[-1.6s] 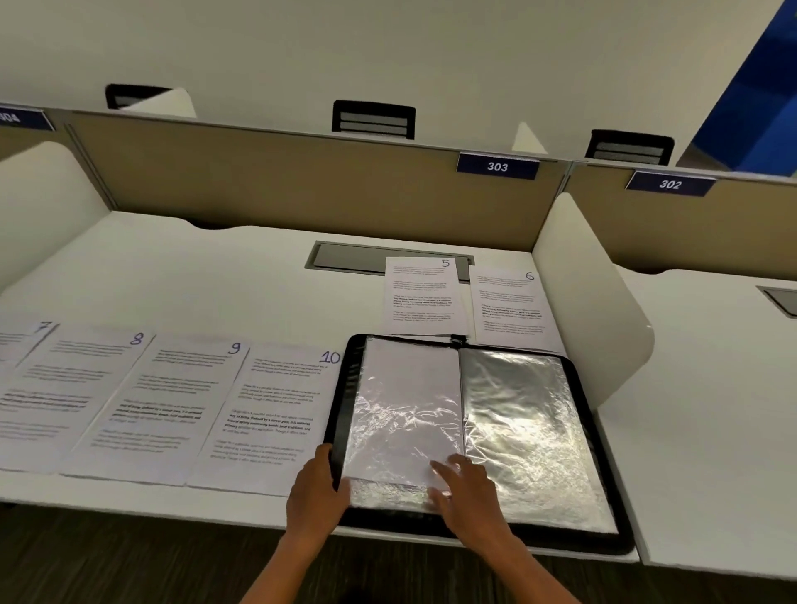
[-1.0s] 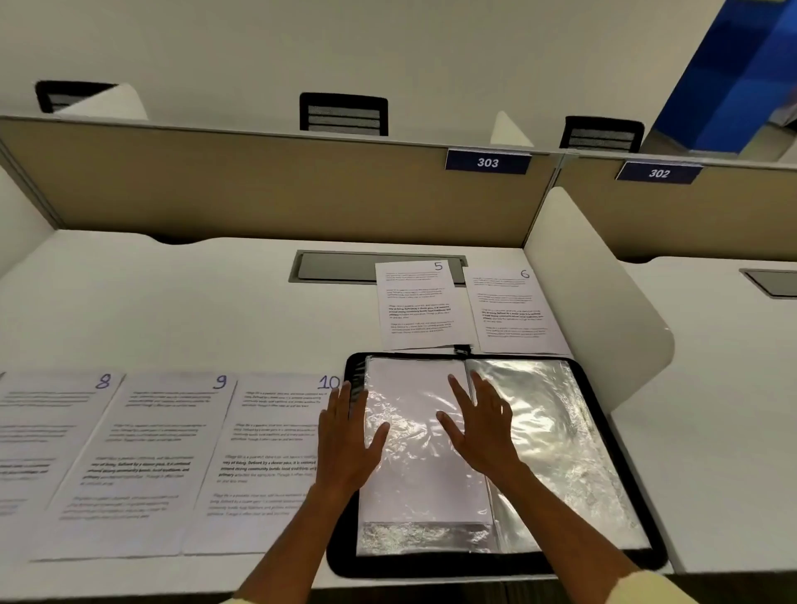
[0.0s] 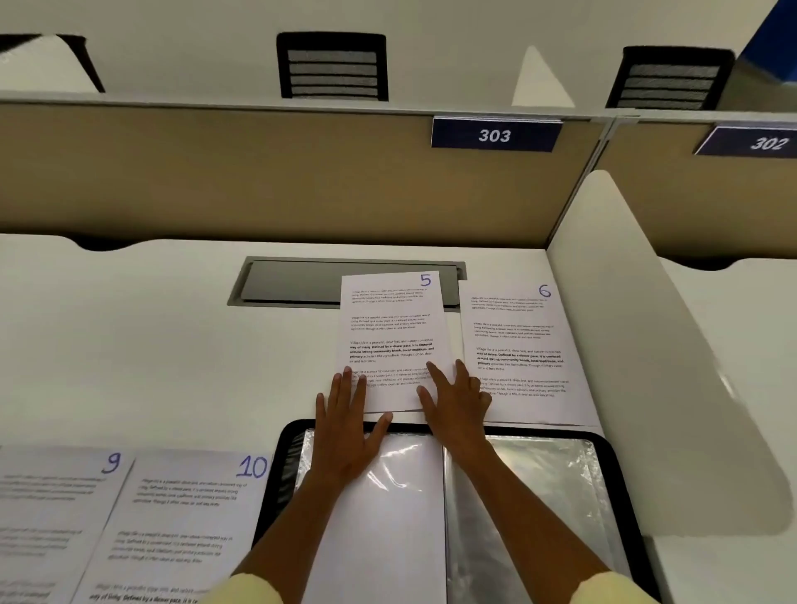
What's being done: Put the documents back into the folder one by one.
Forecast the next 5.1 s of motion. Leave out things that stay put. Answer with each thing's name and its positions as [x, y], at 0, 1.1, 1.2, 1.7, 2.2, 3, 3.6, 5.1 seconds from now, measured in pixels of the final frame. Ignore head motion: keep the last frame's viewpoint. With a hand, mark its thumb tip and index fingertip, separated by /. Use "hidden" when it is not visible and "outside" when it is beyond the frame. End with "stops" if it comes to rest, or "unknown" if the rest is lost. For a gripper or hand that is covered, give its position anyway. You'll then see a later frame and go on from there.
printed sheet numbered 5: [395, 340] [438, 331] [445, 352] [486, 520] outside outside outside outside
clear plastic sleeve: [538, 523] [538, 523] [538, 523] [538, 523] [538, 523] [538, 523] [514, 505] [521, 514]
left hand: [386, 415]/[359, 376] [382, 408]/[360, 382] [373, 419]/[381, 407] outside outside outside outside outside
right hand: [422, 386]/[433, 361] [489, 397]/[490, 399] [495, 422]/[498, 424] outside outside outside outside outside

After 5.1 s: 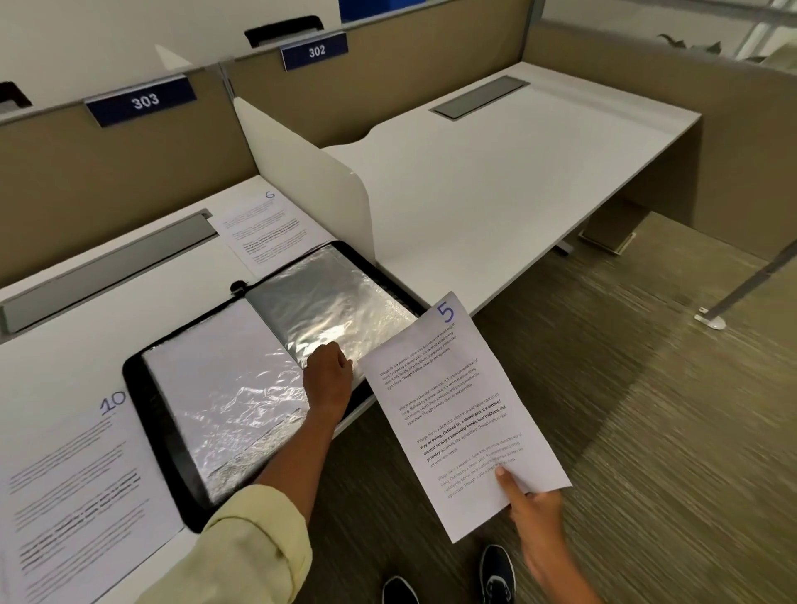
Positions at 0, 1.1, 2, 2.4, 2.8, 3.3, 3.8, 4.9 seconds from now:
printed sheet numbered 5: [461, 415] [420, 440] [422, 432] [415, 428] [412, 415] [424, 400] [420, 406] [392, 385]
left hand: [341, 365]/[341, 369] [357, 360]/[355, 364] [358, 360]/[356, 366] [367, 339]/[365, 336] [377, 323]/[377, 326] [371, 356]/[367, 347] [358, 369]/[357, 366] [355, 377]/[359, 379]
right hand: [495, 473]/[509, 456] [452, 495]/[462, 474] [461, 401]/[457, 386] [422, 386]/[411, 358] [414, 370]/[408, 357] [430, 347]/[420, 345] [459, 385]/[457, 380] [441, 429]/[439, 426]

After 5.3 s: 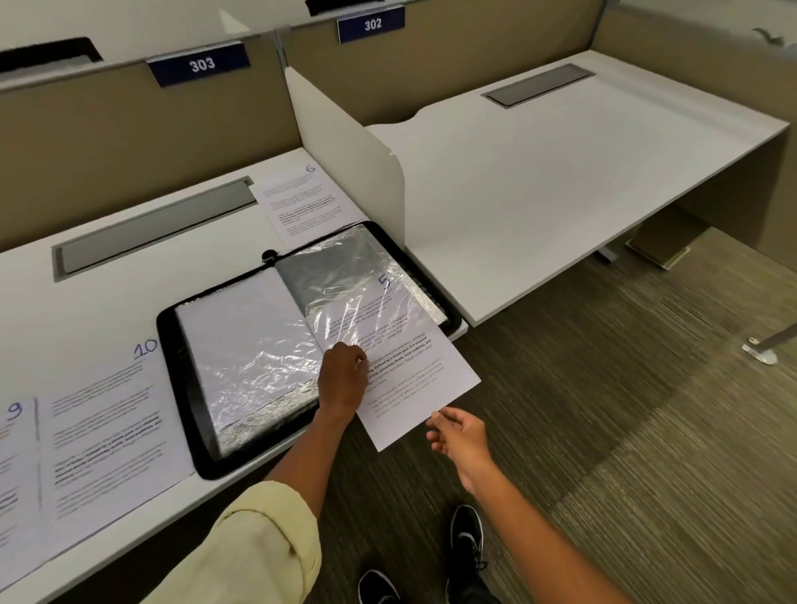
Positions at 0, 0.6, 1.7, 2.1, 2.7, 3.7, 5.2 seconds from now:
printed sheet numbered 5: [389, 356] [373, 329] [349, 296] [341, 292] [348, 292] [272, 271] [235, 335]
clear plastic sleeve: [356, 294] [358, 297] [355, 300] [345, 295] [354, 299] [275, 276] [237, 341]
left hand: [364, 359]/[365, 360] [367, 355]/[367, 354] [366, 358]/[367, 353] [366, 357]/[367, 353] [380, 358]/[378, 356] [255, 306]/[274, 329] [246, 360]/[221, 356]
right hand: [435, 418]/[433, 414] [407, 375]/[404, 378] [380, 335]/[380, 349] [377, 332]/[371, 331] [429, 306]/[431, 312] [276, 337]/[265, 334] [298, 362]/[300, 342]

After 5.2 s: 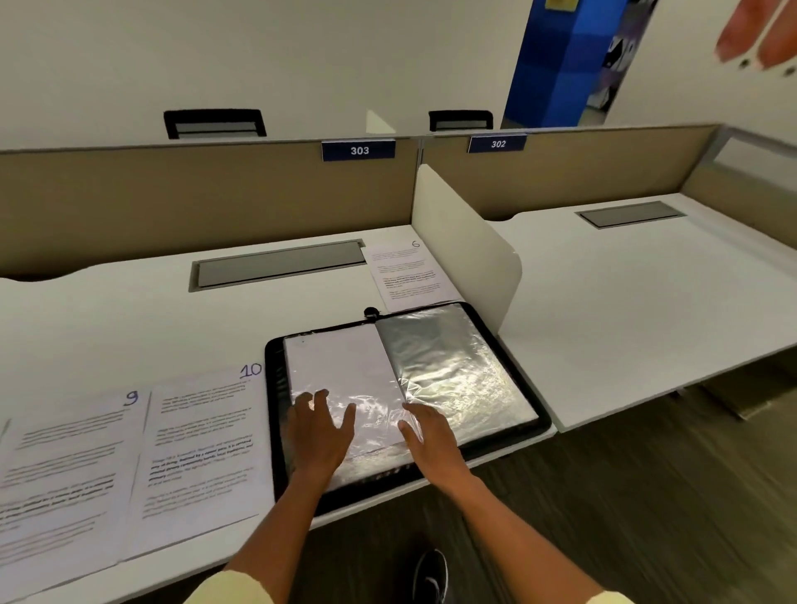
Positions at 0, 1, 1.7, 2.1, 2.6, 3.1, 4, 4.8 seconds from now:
printed sheet numbered 6: [410, 275] [410, 275] [410, 275] [403, 273] [402, 272] [411, 255] [402, 320] [454, 383]
left hand: [351, 407]/[326, 395] [401, 299]/[387, 282] [400, 293]/[387, 280] [399, 294]/[387, 282] [398, 294]/[388, 282] [388, 284]/[376, 276] [360, 357]/[357, 359] [419, 436]/[410, 434]
right hand: [401, 422]/[402, 403] [423, 272]/[429, 267] [414, 263]/[427, 251] [415, 254]/[425, 245] [422, 260]/[426, 261] [436, 243]/[435, 254] [438, 320]/[436, 317] [476, 430]/[485, 418]

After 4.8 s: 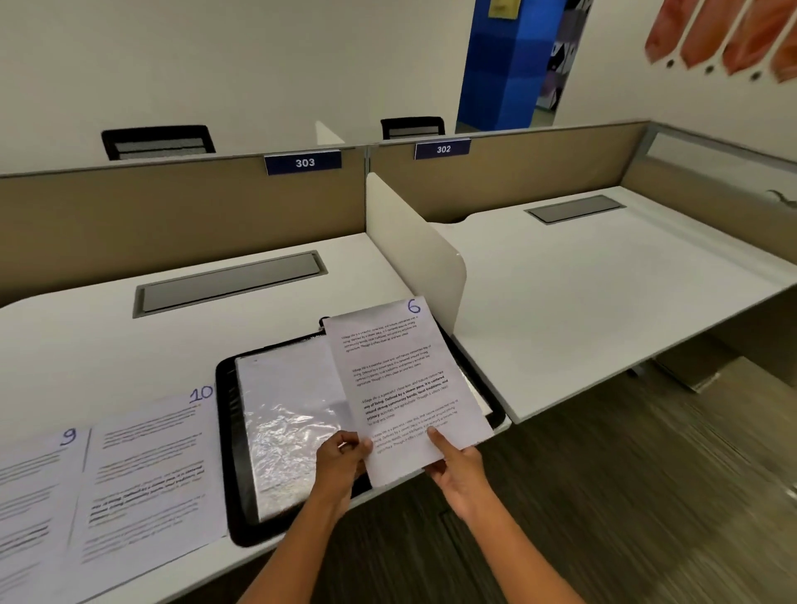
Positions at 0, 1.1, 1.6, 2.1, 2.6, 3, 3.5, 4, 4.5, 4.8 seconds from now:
printed sheet numbered 6: [405, 389] [505, 459] [526, 456] [539, 460] [521, 490] [501, 500] [504, 503] [537, 509] [539, 518] [508, 514]
clear plastic sleeve: [473, 396] [473, 396] [459, 375] [448, 375] [438, 375] [432, 374] [421, 373] stops
left hand: [373, 446]/[364, 445] [432, 451]/[421, 430] [413, 430]/[413, 445] [414, 424]/[411, 437] [404, 430]/[409, 432] [396, 431]/[406, 430] [409, 429]/[404, 421] [441, 382]/[432, 393] [416, 437]/[418, 430] [407, 440]/[414, 431]
right hand: [426, 434]/[436, 421] [542, 522]/[546, 511] [560, 522]/[565, 510] [570, 530]/[579, 518] [559, 562]/[566, 550] [538, 576]/[543, 566] [543, 580]/[552, 570] [568, 594]/[577, 582] [570, 583]/[581, 590] [541, 597]/[546, 590]

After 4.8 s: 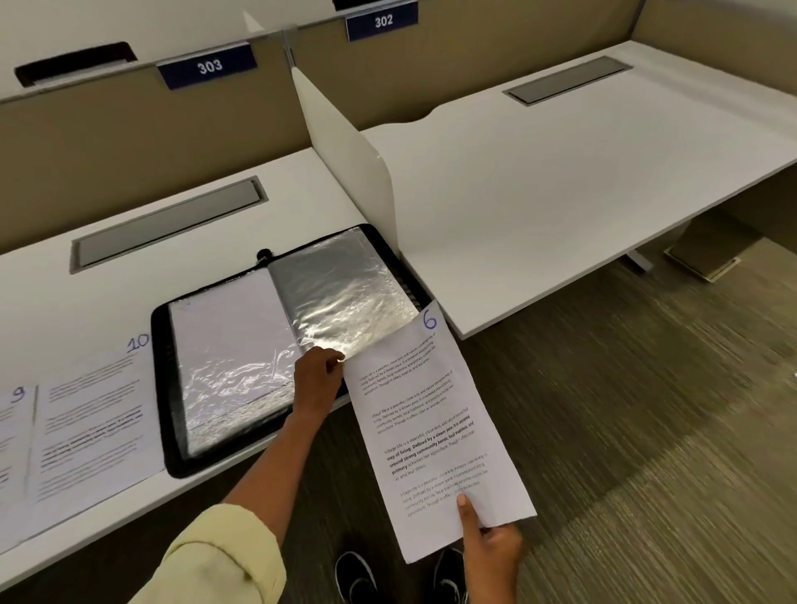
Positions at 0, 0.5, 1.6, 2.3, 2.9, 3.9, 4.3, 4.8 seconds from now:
printed sheet numbered 6: [436, 430] [422, 429] [406, 439] [398, 444] [394, 429] [396, 421] [394, 431] [374, 404]
left hand: [335, 368]/[342, 359] [333, 358]/[340, 348] [344, 362]/[350, 357] [360, 339]/[361, 341] [372, 342]/[370, 338] [338, 372]/[340, 373] [337, 367]/[341, 373] [329, 373]/[337, 373]
right hand: [456, 504]/[465, 496] [441, 505]/[452, 493] [456, 415]/[441, 414] [408, 401]/[404, 352] [410, 371]/[414, 368] [467, 458]/[476, 461] [426, 486]/[432, 477] [412, 458]/[417, 455]

